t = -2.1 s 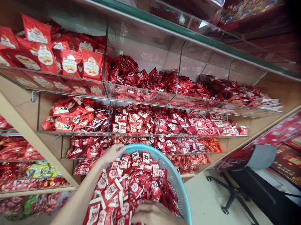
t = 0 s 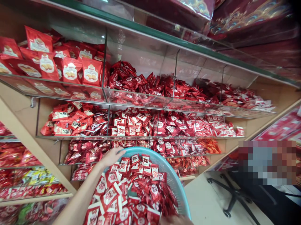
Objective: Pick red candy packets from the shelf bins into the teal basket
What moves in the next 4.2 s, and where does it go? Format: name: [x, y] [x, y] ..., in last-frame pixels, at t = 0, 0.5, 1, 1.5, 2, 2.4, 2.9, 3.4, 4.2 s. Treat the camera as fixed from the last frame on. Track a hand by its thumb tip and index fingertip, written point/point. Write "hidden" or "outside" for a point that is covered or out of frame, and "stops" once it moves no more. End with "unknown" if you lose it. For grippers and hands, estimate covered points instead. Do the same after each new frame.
teal plastic basket: [138, 193] [139, 188] [138, 186] [138, 183] [138, 185] [139, 191] [137, 192] [138, 191] [138, 187]
red and white candy packet: hidden hidden hidden [141, 116] [141, 117] [147, 134] [137, 190] [133, 189] hidden

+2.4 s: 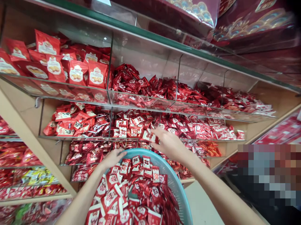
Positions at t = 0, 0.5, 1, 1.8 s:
red and white candy packet: [149, 136] [138, 192] [134, 192] hidden
right hand: [153, 142]/[149, 132] [146, 195]/[138, 186] [137, 189]/[131, 187] [136, 172]/[128, 168]

